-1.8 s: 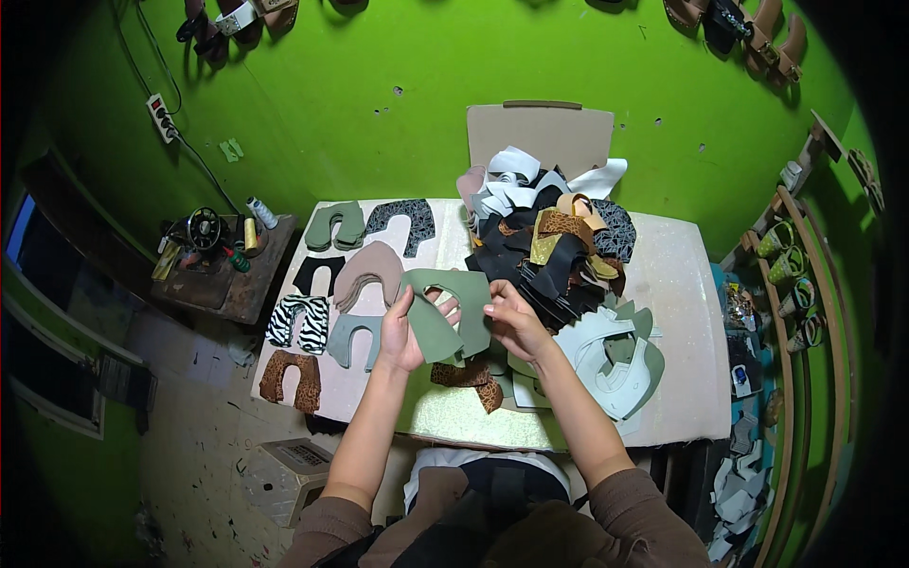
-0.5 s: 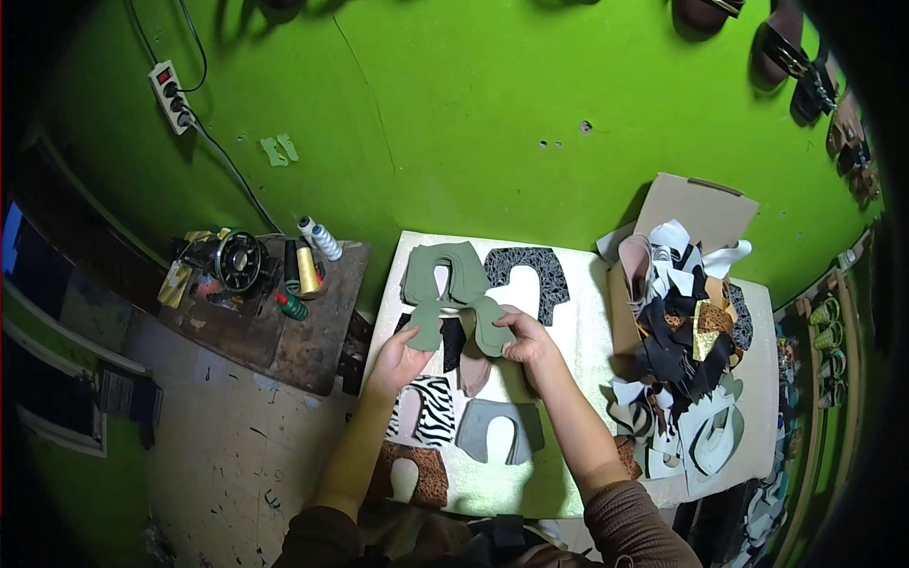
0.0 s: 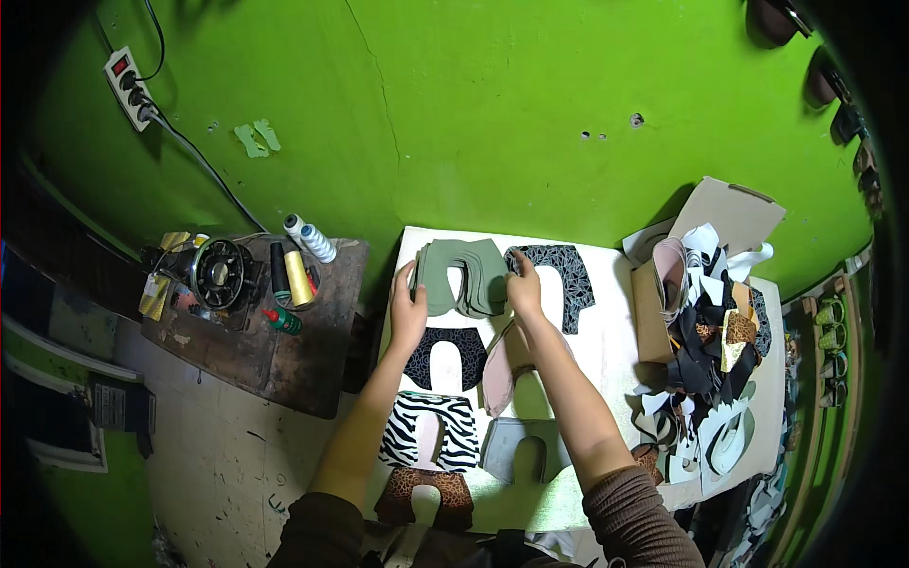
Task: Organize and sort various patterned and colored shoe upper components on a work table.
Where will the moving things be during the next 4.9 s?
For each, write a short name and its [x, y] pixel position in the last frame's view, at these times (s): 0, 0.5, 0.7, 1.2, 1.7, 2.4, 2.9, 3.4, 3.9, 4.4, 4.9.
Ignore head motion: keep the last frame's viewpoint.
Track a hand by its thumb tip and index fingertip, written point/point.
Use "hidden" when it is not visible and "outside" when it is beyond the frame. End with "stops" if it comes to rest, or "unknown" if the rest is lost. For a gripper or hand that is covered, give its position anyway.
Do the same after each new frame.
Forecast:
green U-shaped upper: hidden hidden hidden hidden [652, 427] [658, 430] [694, 405] [644, 446] [651, 450] [662, 453] [672, 437]
left hand: [419, 285]/[410, 261] [445, 295]/[439, 268] [459, 314]/[454, 291] [612, 428]/[611, 419] [642, 447]/[642, 429] [643, 441]/[634, 417] [655, 446]/[650, 436] [641, 437]/[635, 431] [637, 454]/[635, 436] [638, 462]/[640, 431] [651, 454]/[644, 442]
right hand: [505, 274]/[509, 252] [463, 297]/[475, 266] [480, 315]/[481, 291] [621, 435]/[617, 426] [664, 443]/[669, 429] [667, 425]/[656, 419] [698, 403]/[692, 388] [656, 456]/[657, 428] [666, 450]/[653, 443] [674, 444]/[667, 435] [695, 435]/[688, 427]

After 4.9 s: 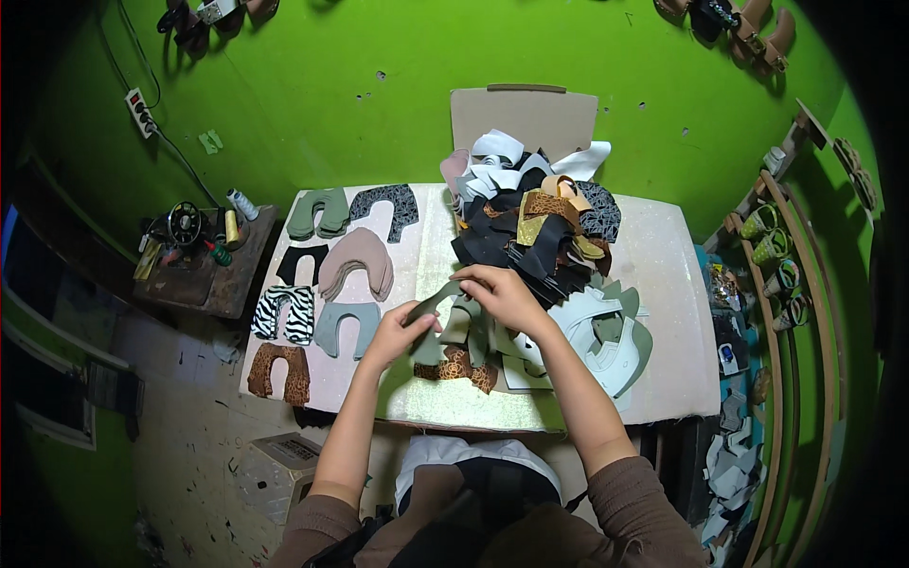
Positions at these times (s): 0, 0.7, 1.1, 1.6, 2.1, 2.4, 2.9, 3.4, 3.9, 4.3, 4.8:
green U-shaped upper: [450, 298] [372, 302] [366, 290] [352, 299] [354, 316] [355, 312] [369, 316] [411, 303] [419, 319] [369, 284] [317, 223]
green U-shaped upper: hidden [467, 319] [429, 293] [346, 316] [385, 275] [386, 280] [380, 312] [416, 303] [421, 319] [371, 284] [319, 222]
left hand: [434, 318]/[435, 312] [363, 286]/[389, 287] [341, 283]/[370, 286] [340, 279]/[370, 282] [341, 286]/[379, 291] [340, 279]/[381, 289] [371, 314]/[373, 329] [377, 306]/[391, 314] [380, 363]/[392, 341] [314, 316]/[329, 306] [279, 248]/[292, 243]
right hand: [464, 289]/[457, 282] [473, 304]/[483, 300] [433, 284]/[435, 280] [351, 288]/[347, 287] [392, 266]/[394, 267] [405, 274]/[406, 273] [385, 329]/[382, 316] [440, 329]/[434, 316] [463, 338]/[450, 328] [431, 298]/[418, 294] [355, 241]/[351, 233]

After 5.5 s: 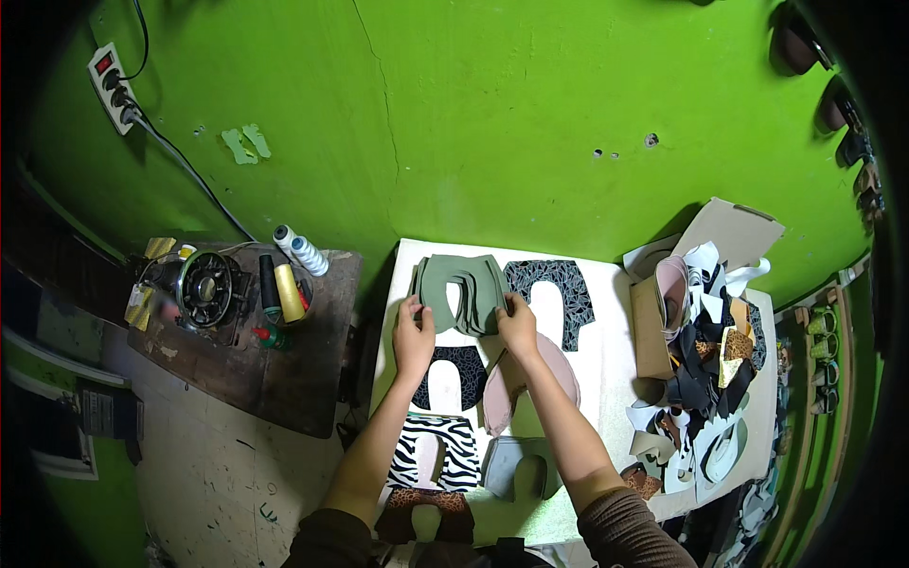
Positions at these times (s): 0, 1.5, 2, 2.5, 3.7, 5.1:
bunch of pale blue uppers: [721, 446] [721, 446] [721, 446] [720, 448] [684, 468] [700, 480]
bunch of green curved uppers: hidden hidden hidden hidden [676, 429] [646, 445]
left hand: [428, 311]/[414, 296] [596, 449]/[597, 431] [651, 477]/[648, 466] [660, 471]/[662, 454] [670, 470]/[676, 447] [626, 475]/[622, 460]
right hand: [498, 309]/[505, 295] [606, 457]/[600, 450] [659, 482]/[655, 475] [677, 472]/[686, 455] [699, 441]/[697, 434] [690, 455]/[685, 440]

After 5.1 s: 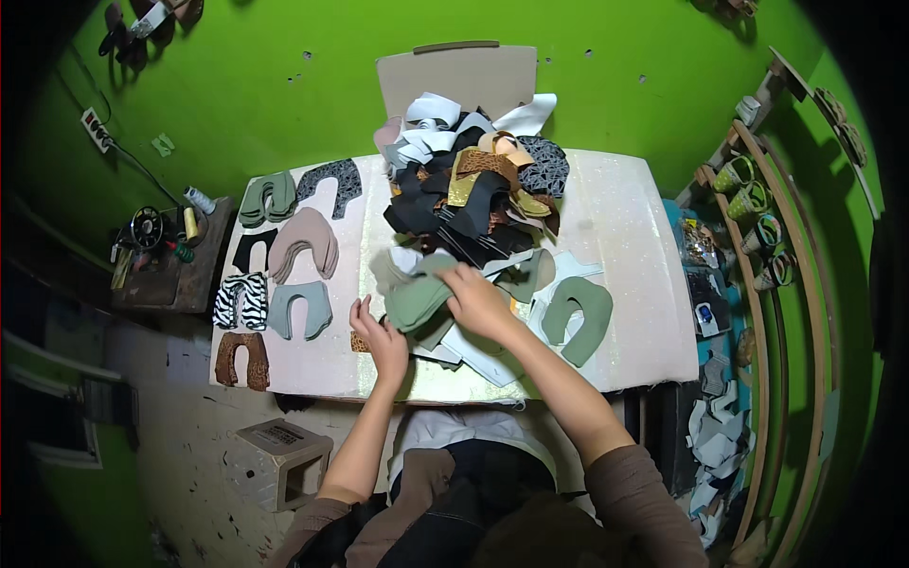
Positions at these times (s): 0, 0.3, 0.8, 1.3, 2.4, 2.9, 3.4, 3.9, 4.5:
bunch of pale blue uppers: [486, 348] [486, 348] [486, 348] [484, 310] [487, 325] stops
bunch of green curved uppers: [419, 295] [405, 294] [405, 309] stops
green pointed arch upper: [579, 308] [579, 308] [580, 311] [549, 311] [399, 280] [404, 274] [438, 268] [390, 273] [328, 253]
left hand: [389, 323]/[367, 297] [425, 320]/[419, 294] [542, 339]/[554, 314] [528, 331]/[537, 307] [361, 311]/[358, 290] [340, 302]/[341, 282] [342, 304]/[347, 289] [342, 301]/[345, 283] [311, 266]/[324, 276]
right hand: [461, 298]/[442, 277] [490, 312]/[478, 301] [590, 308]/[626, 299] [539, 293]/[536, 280] [419, 268]/[425, 263] [428, 248]/[439, 221] [432, 286]/[436, 266] [400, 273]/[409, 261] [354, 250]/[362, 253]

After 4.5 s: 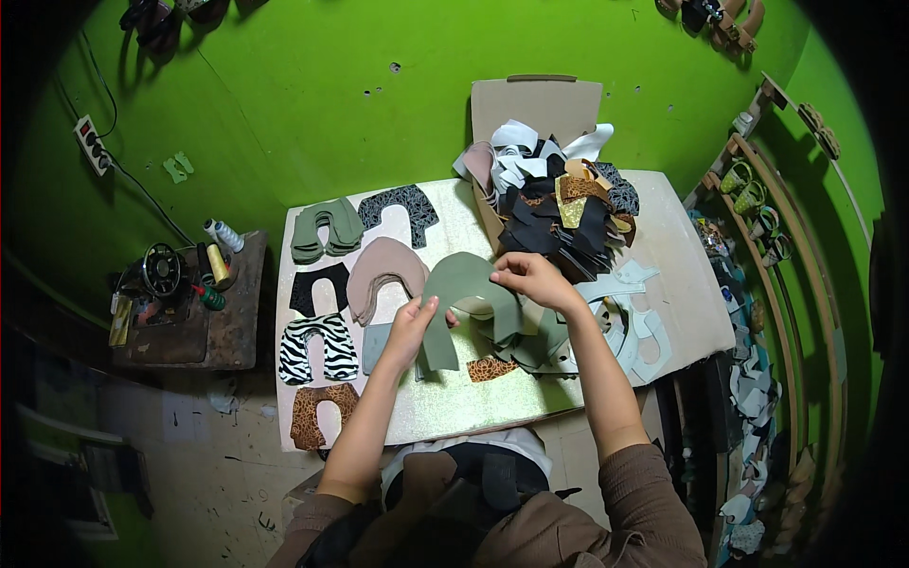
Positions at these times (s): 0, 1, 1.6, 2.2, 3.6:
green pointed arch upper: [463, 281] [409, 295] [434, 269] [442, 293] [482, 310]
green upper with beige backing: hidden [496, 273] [462, 300] [478, 419] [528, 345]
left hand: [436, 298]/[449, 306] [384, 299]/[404, 303] [407, 302]/[431, 295] [432, 306]/[438, 299] [478, 327]/[476, 313]
right hand: [494, 276]/[495, 279] [510, 261]/[494, 259] [507, 292]/[486, 283] [478, 377]/[469, 345] [489, 305]/[482, 323]

